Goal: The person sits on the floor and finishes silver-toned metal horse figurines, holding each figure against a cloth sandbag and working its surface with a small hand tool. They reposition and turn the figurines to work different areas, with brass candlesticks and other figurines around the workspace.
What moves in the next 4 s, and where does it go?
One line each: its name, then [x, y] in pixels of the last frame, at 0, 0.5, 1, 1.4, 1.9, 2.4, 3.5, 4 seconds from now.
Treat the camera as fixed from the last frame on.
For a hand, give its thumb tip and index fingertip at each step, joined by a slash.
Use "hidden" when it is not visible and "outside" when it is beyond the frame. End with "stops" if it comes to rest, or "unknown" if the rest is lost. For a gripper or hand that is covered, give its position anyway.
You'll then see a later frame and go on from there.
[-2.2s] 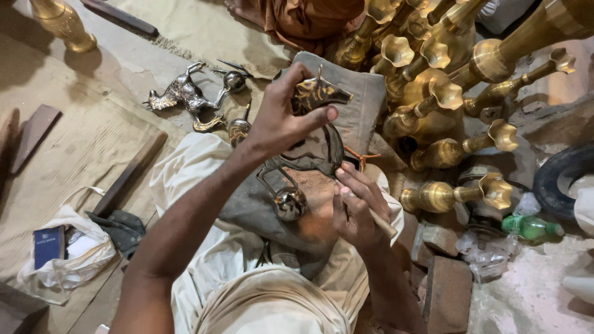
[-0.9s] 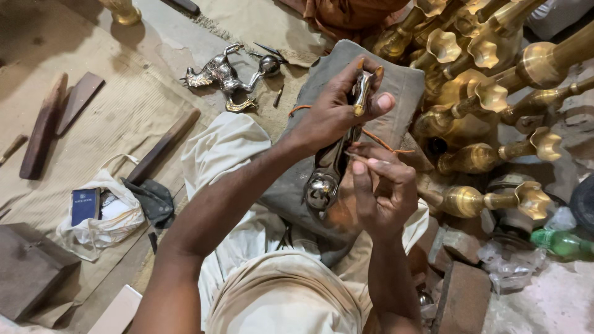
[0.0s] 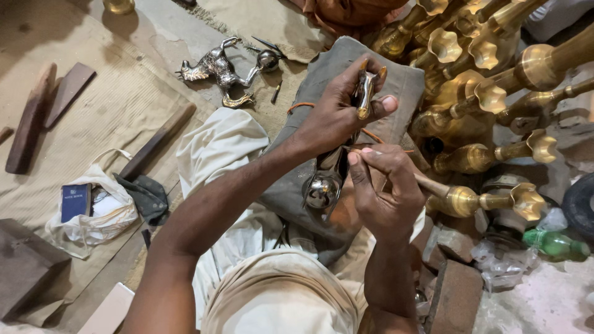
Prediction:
silver-toned horse figurine with ball: [336, 147] [335, 143] [332, 144] [331, 142] [326, 141] stops
wooden-handled engraving tool: [404, 171] [392, 172] [386, 171] [381, 178] [366, 191] [355, 204] [374, 162] [375, 161]
left hand: [395, 105]/[379, 91] [388, 102]/[370, 88] [380, 102]/[362, 88] [370, 99]/[353, 84] [354, 99]/[339, 80] [349, 98]/[333, 80] [363, 97]/[344, 85] [363, 98]/[344, 85]
right hand: [353, 161]/[366, 158] [346, 164]/[360, 162] [340, 170]/[354, 166] [334, 175]/[351, 172] [327, 187]/[342, 185] [321, 195]/[340, 193] [330, 159]/[348, 153] [332, 162]/[348, 156]

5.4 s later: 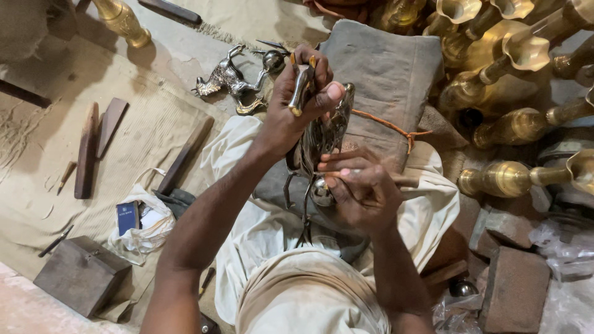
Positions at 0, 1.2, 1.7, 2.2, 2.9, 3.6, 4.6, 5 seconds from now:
silver-toned horse figurine with ball: [320, 137] [360, 141] [347, 142] [365, 140] [368, 147] [375, 145] [380, 143] [383, 141]
wooden-handled engraving tool: [367, 177] [423, 168] [356, 87] [383, 88] [442, 198] [435, 181] [438, 184] [443, 182]
left hand: [338, 91]/[320, 77] [369, 72]/[338, 48] [397, 209]/[405, 204] [356, 160]/[362, 105] [358, 155]/[374, 112] [357, 150]/[376, 110] [359, 156]/[381, 108] [363, 154]/[385, 110]
right hand: [327, 177]/[345, 170] [415, 155]/[422, 158] [326, 82]/[347, 84] [347, 88]/[375, 92] [426, 183]/[436, 179] [409, 164]/[414, 161] [407, 166]/[419, 169] [410, 169]/[423, 170]

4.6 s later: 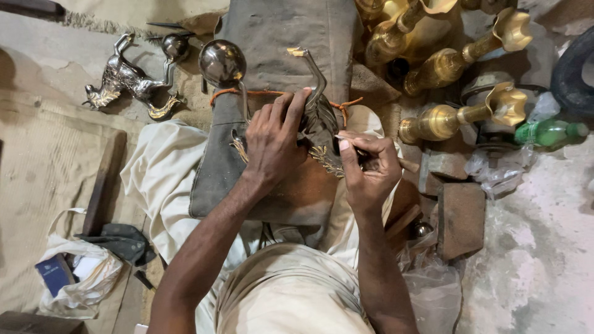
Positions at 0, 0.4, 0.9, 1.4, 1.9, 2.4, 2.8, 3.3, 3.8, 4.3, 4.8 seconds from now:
silver-toned horse figurine with ball: [314, 122] [317, 120] [318, 122] [320, 121] [321, 121] [321, 121] [322, 122] [324, 123] [310, 125] [282, 131] [288, 131]
wooden-handled engraving tool: [379, 154] [383, 150] [389, 150] [392, 142] [384, 148] [384, 147] [387, 148] [387, 149] [371, 165] [351, 176] [349, 189]
left hand: [297, 140]/[304, 86] [301, 137]/[309, 87] [301, 135]/[313, 87] [302, 134]/[315, 88] [302, 133]/[314, 88] [302, 133]/[314, 86] [303, 130]/[317, 87] [307, 134]/[321, 89] [301, 136]/[325, 95] [298, 189]/[274, 189] [311, 187]/[290, 181]
right hand: [346, 142]/[358, 142] [350, 144]/[362, 142] [354, 152]/[363, 149] [359, 146]/[370, 142] [357, 134]/[370, 135] [353, 140]/[366, 139] [352, 149]/[362, 145] [354, 160]/[362, 156] [348, 166]/[362, 160] [328, 176]/[338, 171] [330, 188]/[339, 182]

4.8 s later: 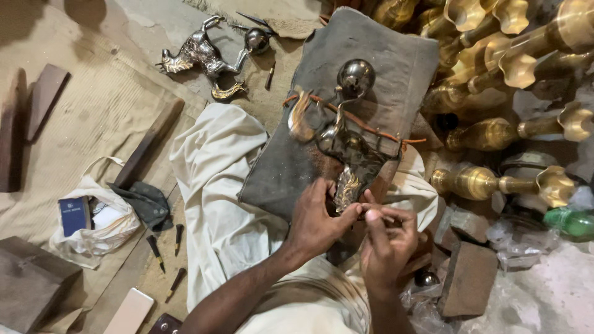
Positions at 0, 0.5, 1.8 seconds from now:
wooden-handled engraving tool: [392, 220] [388, 225] [399, 181]
left hand: [354, 207]/[333, 195] [338, 208]/[327, 187] [347, 203]/[337, 166]
right hand: [373, 213]/[384, 210] [376, 219]/[389, 216] [361, 177]/[374, 173]

